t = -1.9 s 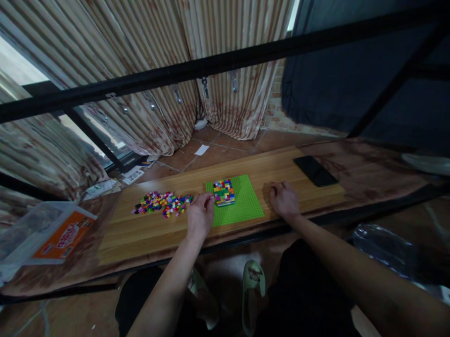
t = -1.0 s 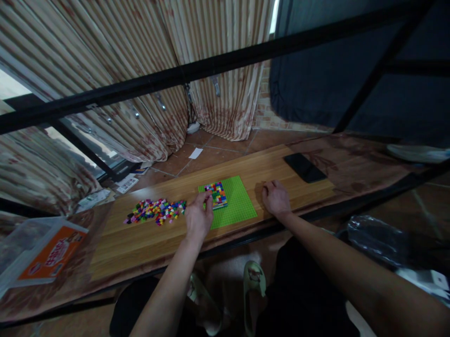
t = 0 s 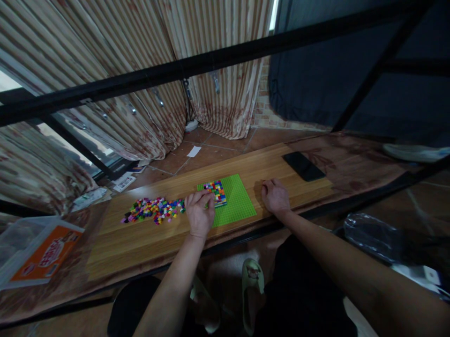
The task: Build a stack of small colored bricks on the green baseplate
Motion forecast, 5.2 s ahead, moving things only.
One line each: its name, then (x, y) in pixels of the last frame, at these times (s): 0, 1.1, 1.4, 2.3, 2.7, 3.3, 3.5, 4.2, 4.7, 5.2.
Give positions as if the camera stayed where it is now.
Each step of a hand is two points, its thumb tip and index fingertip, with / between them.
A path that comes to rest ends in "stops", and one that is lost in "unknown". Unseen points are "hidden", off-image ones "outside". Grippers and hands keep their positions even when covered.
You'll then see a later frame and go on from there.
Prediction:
left hand: (213, 198)/(215, 196) (174, 220)/(176, 212) (174, 214)/(176, 213) (211, 195)/(213, 189) (215, 194)/(219, 192) (217, 194)/(219, 194) (217, 194)/(220, 193) (200, 209)/(201, 200) (215, 198)/(205, 179) (215, 198)/(213, 181)
right hand: (264, 187)/(262, 185) (264, 187)/(264, 186) (264, 188)/(263, 185) (264, 187)/(262, 186) (264, 186)/(262, 186) (264, 186)/(262, 185) (264, 186)/(262, 186) (264, 187)/(261, 187) (224, 192)/(221, 191) (215, 194)/(217, 200)

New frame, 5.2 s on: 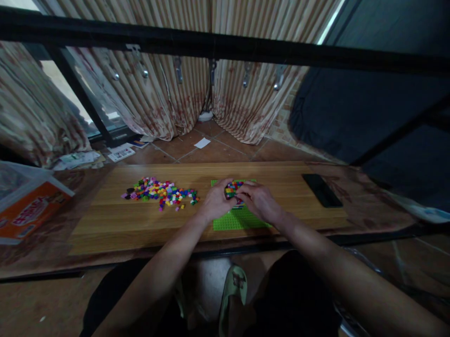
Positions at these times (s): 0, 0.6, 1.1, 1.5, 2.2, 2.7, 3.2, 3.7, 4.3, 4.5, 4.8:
small dark green brick: hidden hidden hidden hidden hidden hidden (199, 199) (215, 214) (241, 193) (240, 193) (238, 196)
left hand: (236, 199)/(236, 180) (237, 199)/(237, 184) (237, 198)/(236, 183) (237, 198)/(236, 183) (236, 198)/(231, 174) (171, 174)/(170, 169) (164, 180)/(167, 175) (185, 188)/(189, 185) (200, 190)/(204, 188) stops
right hand: (238, 194)/(237, 201) (248, 185)/(247, 186) (245, 195)/(247, 196) (243, 195)/(248, 194) (257, 196)/(258, 203) (212, 230)/(209, 231) (201, 202)/(195, 202) (218, 222)/(210, 218) (245, 195)/(239, 195) (242, 196)/(238, 197) (241, 197)/(236, 197)

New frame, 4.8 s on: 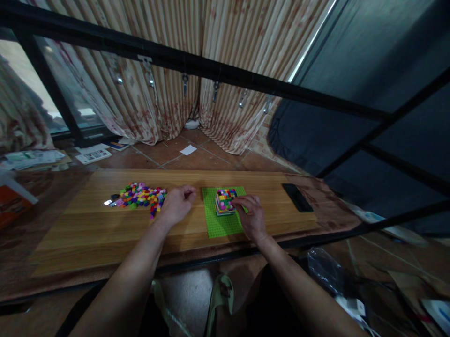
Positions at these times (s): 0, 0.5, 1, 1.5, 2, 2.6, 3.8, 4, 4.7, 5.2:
small green brick: hidden hidden hidden hidden hidden hidden hidden hidden (185, 208) (202, 215)
left hand: (195, 195)/(199, 194) (195, 195)/(197, 194) (194, 196)/(197, 195) (196, 198)/(198, 197) (197, 199)/(199, 199) (189, 199)/(192, 198) (181, 200)/(183, 199) (178, 199)/(181, 199) (167, 198)/(169, 198) (191, 205)/(193, 208)
right hand: (235, 203)/(230, 204) (237, 204)/(232, 200) (242, 202)/(241, 197) (234, 199)/(235, 194) (246, 201)/(243, 200) (238, 199)/(238, 201) (241, 223)/(238, 225) (234, 238)/(230, 238) (188, 214)/(185, 212) (204, 219)/(201, 217)

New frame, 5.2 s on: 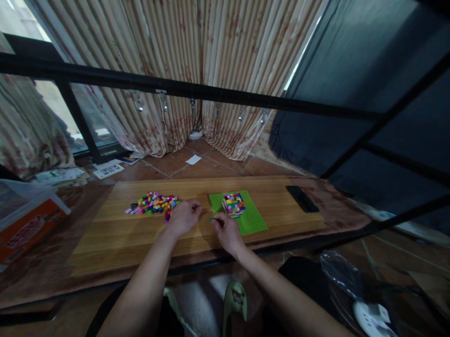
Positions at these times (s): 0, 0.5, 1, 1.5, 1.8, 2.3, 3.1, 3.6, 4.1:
small green brick: (212, 218) (241, 210) (244, 202) (242, 203) (244, 204) (241, 208) (236, 217) hidden hidden
left hand: (202, 208)/(204, 212) (224, 216)/(222, 215) (222, 210)/(222, 212) (219, 209)/(220, 211) (218, 210)/(220, 211) (218, 210)/(220, 212) (229, 208)/(227, 211) (234, 213)/(234, 212) (243, 228)/(243, 217)
right hand: (214, 221)/(211, 220) (243, 215)/(236, 211) (246, 203)/(244, 203) (243, 203)/(243, 204) (244, 203)/(243, 205) (247, 209)/(239, 207) (238, 218)/(233, 213) (229, 220)/(227, 217) (236, 230)/(233, 226)

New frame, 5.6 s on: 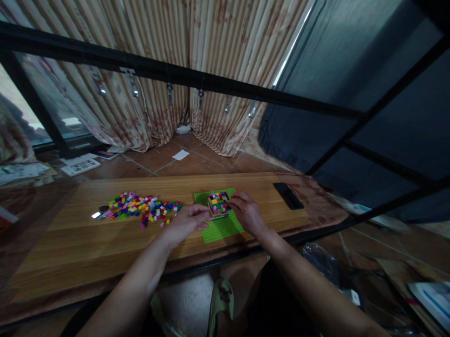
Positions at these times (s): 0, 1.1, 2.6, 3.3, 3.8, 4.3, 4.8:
left hand: (214, 214)/(211, 212) (214, 215)/(210, 212) (212, 216)/(210, 214) (211, 218)/(210, 215) (212, 220)/(208, 217) (200, 237)/(193, 236) (163, 232)/(162, 225)
right hand: (230, 203)/(224, 205) (230, 204)/(225, 206) (231, 203)/(228, 206) (230, 199)/(230, 199) (227, 200)/(227, 200) (243, 202)/(238, 209) (260, 205)/(257, 205)

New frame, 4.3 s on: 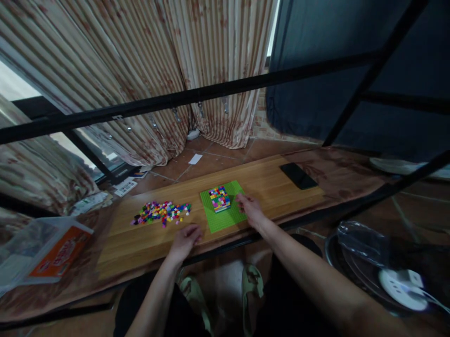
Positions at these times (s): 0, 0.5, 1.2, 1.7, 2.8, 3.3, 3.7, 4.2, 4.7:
small purple-pink brick: hidden hidden (202, 214) (212, 206) (213, 206) (212, 205) (213, 204) stops
left hand: (203, 229)/(201, 229) (178, 228)/(178, 224) (205, 214)/(206, 211) (214, 205)/(214, 206) (216, 203)/(215, 206) (215, 203)/(215, 206) (216, 204)/(215, 203) (217, 204)/(215, 204) (215, 199)/(213, 202)
right hand: (237, 193)/(237, 200) (264, 192)/(263, 192) (269, 194)/(266, 194) stops

